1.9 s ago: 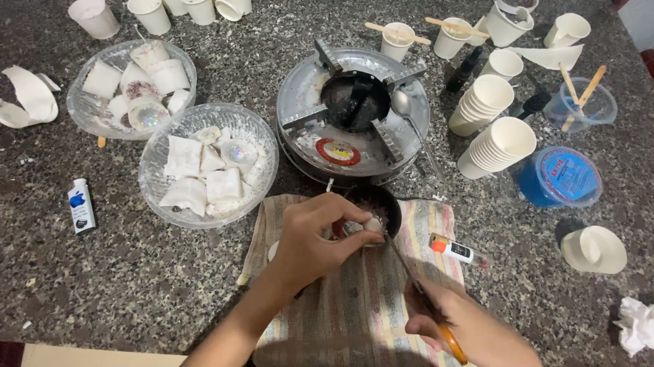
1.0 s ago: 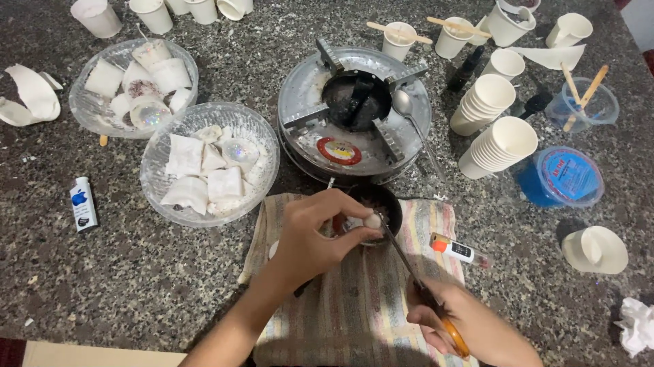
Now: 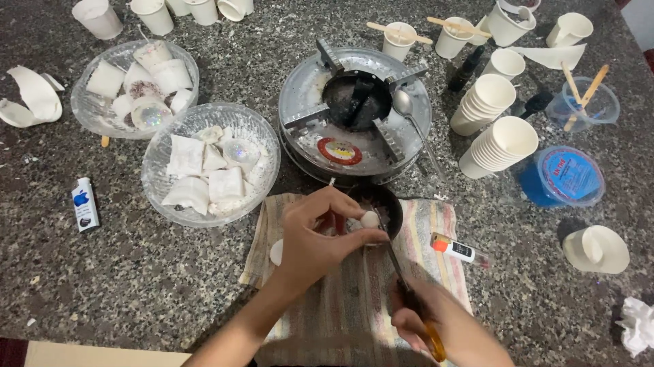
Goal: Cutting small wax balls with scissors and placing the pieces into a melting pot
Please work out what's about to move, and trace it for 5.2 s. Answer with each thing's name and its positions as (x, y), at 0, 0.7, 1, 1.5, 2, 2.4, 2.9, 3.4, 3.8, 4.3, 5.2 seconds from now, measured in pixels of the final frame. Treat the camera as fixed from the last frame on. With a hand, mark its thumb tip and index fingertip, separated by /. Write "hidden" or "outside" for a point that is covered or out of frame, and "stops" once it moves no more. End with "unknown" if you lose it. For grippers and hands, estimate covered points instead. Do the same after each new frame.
small white wax ball: (370, 219) (371, 217) (371, 215) (369, 220) (369, 219) (370, 207) stops
left hand: (386, 234)/(358, 224) (387, 228)/(362, 221) (385, 225)/(362, 216) (391, 233)/(362, 218) (390, 232)/(365, 216) (378, 218)/(374, 197) (372, 218)/(370, 203) (372, 215)/(369, 200) (373, 214)/(374, 198) (377, 217)/(367, 197) (376, 215)/(373, 202)
right hand: (385, 303)/(400, 320) (390, 298)/(392, 308) (385, 301)/(396, 309) (395, 300)/(381, 302) (386, 308)/(395, 317) (395, 297)/(402, 308) (404, 315)/(404, 309) (384, 299)/(397, 314) (405, 265)/(398, 307) (379, 304)/(386, 303) (382, 310)/(389, 312)

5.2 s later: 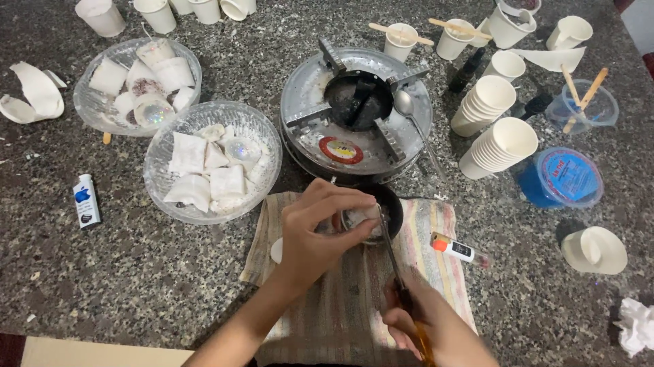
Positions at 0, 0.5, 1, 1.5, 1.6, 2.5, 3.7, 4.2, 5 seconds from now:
left hand: (377, 216)/(373, 203) (377, 220)/(374, 205) (380, 225)/(370, 212) (380, 223)/(371, 211) (380, 222)/(370, 211) (381, 224)/(373, 208) (385, 226)/(372, 212) (384, 229)/(370, 209) (385, 233)/(364, 209)
right hand: (381, 310)/(389, 313) (391, 314)/(379, 303) (392, 317)/(378, 279) (386, 312)/(388, 307) (386, 311)/(388, 308) (395, 306)/(388, 307) (389, 310)/(393, 317) (396, 300)/(387, 311) (395, 311)/(397, 312)

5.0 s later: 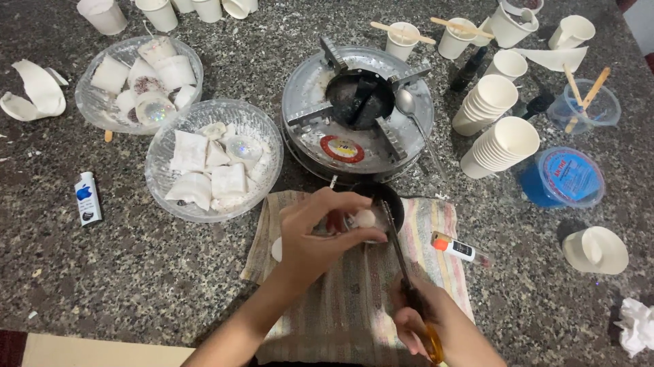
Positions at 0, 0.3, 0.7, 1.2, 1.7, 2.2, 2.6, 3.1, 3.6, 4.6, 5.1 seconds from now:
small white wax ball: (366, 218) (363, 215) (364, 205) (367, 217) (373, 207) (382, 208) (381, 207) (379, 208) stops
left hand: (386, 233)/(365, 209) (386, 230)/(374, 207) (377, 214)/(379, 187) (387, 229)/(375, 210) (378, 214)/(373, 196) (379, 217)/(377, 205) (381, 218)/(379, 201) (379, 217)/(376, 204) (379, 222)/(377, 204) (379, 219)/(374, 210) (378, 218)/(372, 208)
right hand: (395, 312)/(397, 313) (392, 307)/(396, 312) (391, 304)/(397, 311) (389, 304)/(399, 312) (396, 325)/(388, 314) (392, 308)/(391, 307) (383, 296)/(393, 313) (388, 299)/(393, 306) (394, 308)/(402, 311) (382, 303)/(400, 302) (380, 299)/(409, 297)

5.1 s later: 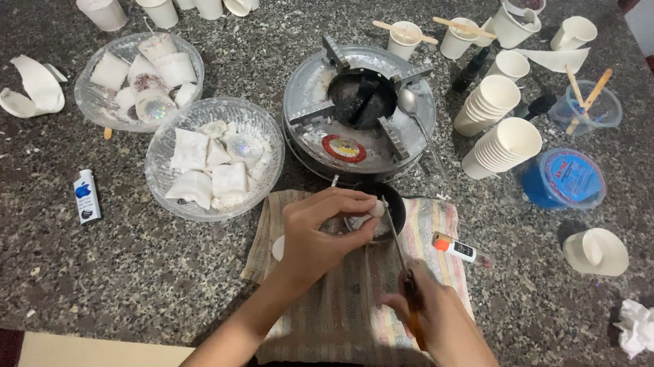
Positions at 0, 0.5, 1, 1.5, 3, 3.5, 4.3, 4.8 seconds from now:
right hand: (380, 297)/(409, 295) (377, 299)/(408, 291) (376, 298)/(412, 290) (394, 299)/(403, 305) (395, 297)/(403, 311) (387, 310)/(409, 295) (389, 297)/(407, 293) (384, 299)/(413, 292)

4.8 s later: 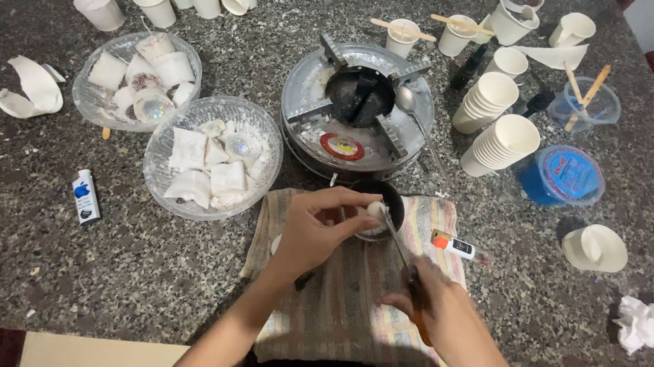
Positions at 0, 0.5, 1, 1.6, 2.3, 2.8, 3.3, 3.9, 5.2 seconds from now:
orange-handled scissors: (411, 273) (417, 276) (415, 275) (416, 280) (412, 278) (407, 276) (400, 274) (398, 279) (405, 285)
small white wax ball: (376, 209) (375, 213) (373, 209) (376, 207) (371, 200) (368, 196) (371, 203) (369, 201) (373, 205)
left hand: (377, 222)/(379, 200) (381, 224)/(377, 206) (378, 222)/(378, 201) (374, 216)/(377, 200) (369, 205)/(380, 179) (367, 206)/(367, 189) (372, 213)/(371, 195) (368, 210)/(370, 192) (371, 215)/(372, 197)
right hand: (383, 297)/(413, 290) (386, 302)/(421, 279) (390, 297)/(403, 301) (388, 300)/(403, 305) (382, 303)/(399, 297) (378, 302)/(394, 283) (372, 300)/(401, 294) (373, 295)/(382, 306) (384, 305)/(394, 313)

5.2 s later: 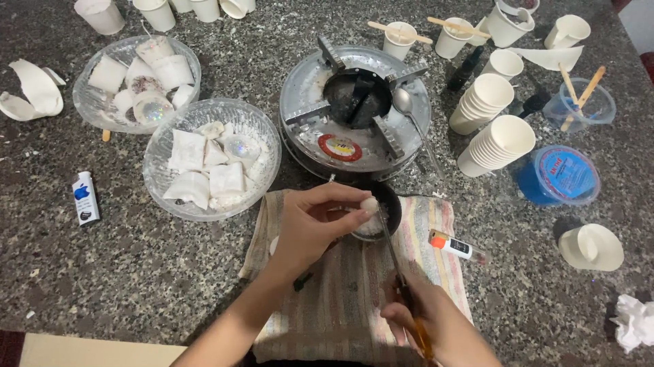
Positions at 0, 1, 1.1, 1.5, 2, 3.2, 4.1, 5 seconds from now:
left hand: (369, 214)/(369, 197) (361, 200)/(376, 183) (360, 200)/(376, 181) (366, 211)/(356, 193) (371, 207)/(364, 207) (371, 206)/(373, 196) (370, 214)/(366, 208) (368, 219)/(363, 206)
right hand: (382, 304)/(392, 312) (393, 296)/(395, 307) (391, 294)/(396, 308) (389, 293)/(391, 302) (373, 307)/(391, 293) (373, 288)/(386, 298) (377, 300)/(392, 303) (384, 309)/(402, 297)

